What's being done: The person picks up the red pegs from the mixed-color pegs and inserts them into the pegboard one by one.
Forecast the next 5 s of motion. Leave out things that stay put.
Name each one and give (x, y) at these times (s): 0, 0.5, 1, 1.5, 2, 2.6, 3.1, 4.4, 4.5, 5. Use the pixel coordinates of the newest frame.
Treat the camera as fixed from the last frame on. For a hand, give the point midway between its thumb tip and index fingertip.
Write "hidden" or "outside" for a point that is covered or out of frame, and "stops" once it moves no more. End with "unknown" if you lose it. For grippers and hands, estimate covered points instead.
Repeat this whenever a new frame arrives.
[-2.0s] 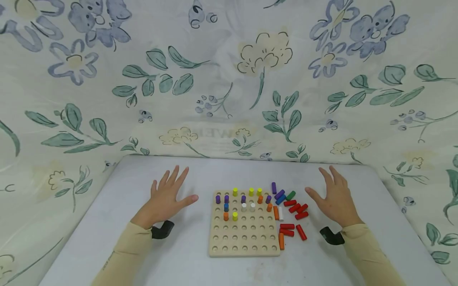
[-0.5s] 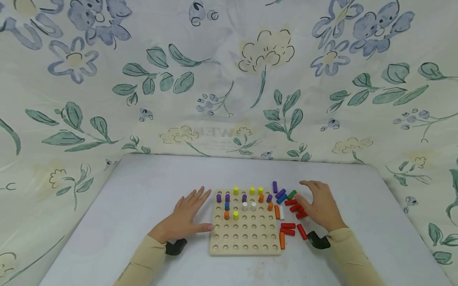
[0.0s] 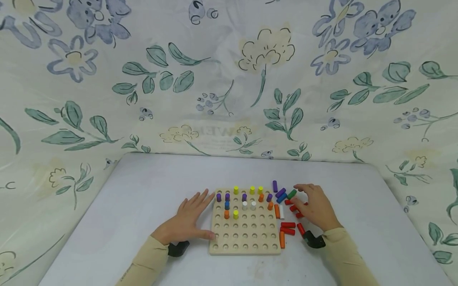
red peg: (290, 202) (290, 202) (291, 201) (290, 203) (289, 202) (290, 196) (287, 193) (262, 203) (260, 205) (252, 207)
right hand: (281, 193) (277, 200) (274, 202) (273, 203) (273, 202) (274, 196) (272, 194) (249, 204) (246, 205) (239, 207)

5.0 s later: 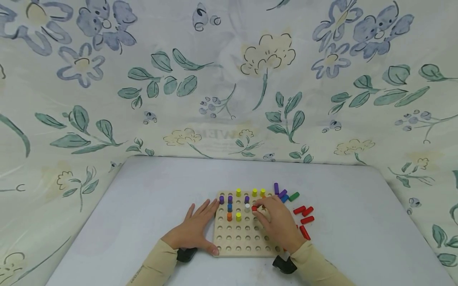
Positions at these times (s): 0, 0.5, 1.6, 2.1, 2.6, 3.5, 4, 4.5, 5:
red peg: (255, 208) (247, 212) (231, 219) (225, 222) (221, 224) stops
right hand: (241, 208) (235, 212) (219, 217) (212, 219) (208, 222) (208, 223) (207, 222) (207, 222) (211, 219)

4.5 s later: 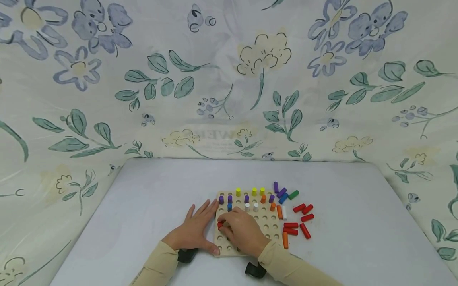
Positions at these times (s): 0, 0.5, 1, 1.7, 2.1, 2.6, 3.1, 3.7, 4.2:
right hand: (207, 223) (211, 219) (218, 215) (235, 211) (244, 211) (256, 208) (264, 208) (271, 206) (275, 205)

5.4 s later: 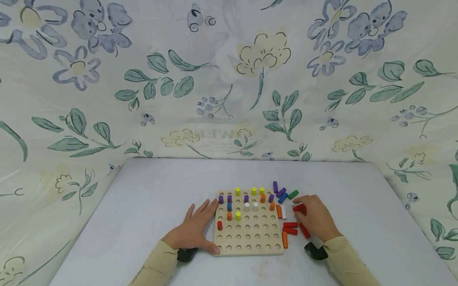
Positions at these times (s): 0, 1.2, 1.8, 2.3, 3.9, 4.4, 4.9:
red peg: (299, 208) (298, 208) (296, 205) (295, 204) (286, 205) (282, 208) (275, 212)
right hand: (281, 208) (282, 210) (281, 206) (279, 204) (272, 206) (267, 208) (262, 211)

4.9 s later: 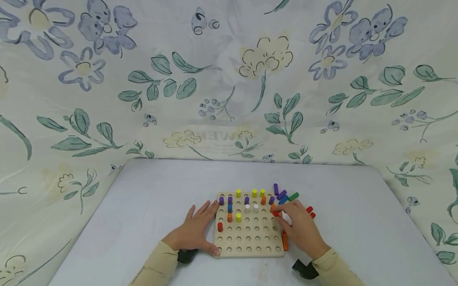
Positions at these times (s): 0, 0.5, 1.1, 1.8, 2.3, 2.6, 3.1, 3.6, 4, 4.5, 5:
red peg: (276, 214) (268, 214) (260, 214) (248, 216) (243, 218) (240, 220) (235, 224) (232, 224) stops
right hand: (262, 213) (254, 214) (246, 215) (235, 216) (230, 217) (226, 219) (221, 222) (219, 222) (217, 224) stops

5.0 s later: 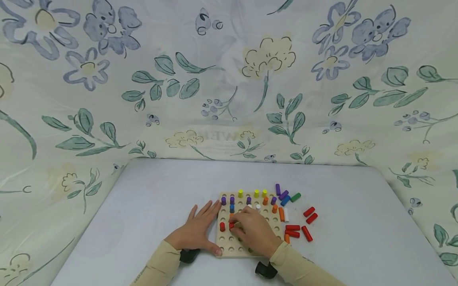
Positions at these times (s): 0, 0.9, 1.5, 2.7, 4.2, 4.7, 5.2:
right hand: (218, 225) (219, 224) (219, 224) (234, 217) (271, 210) (280, 207) (287, 205)

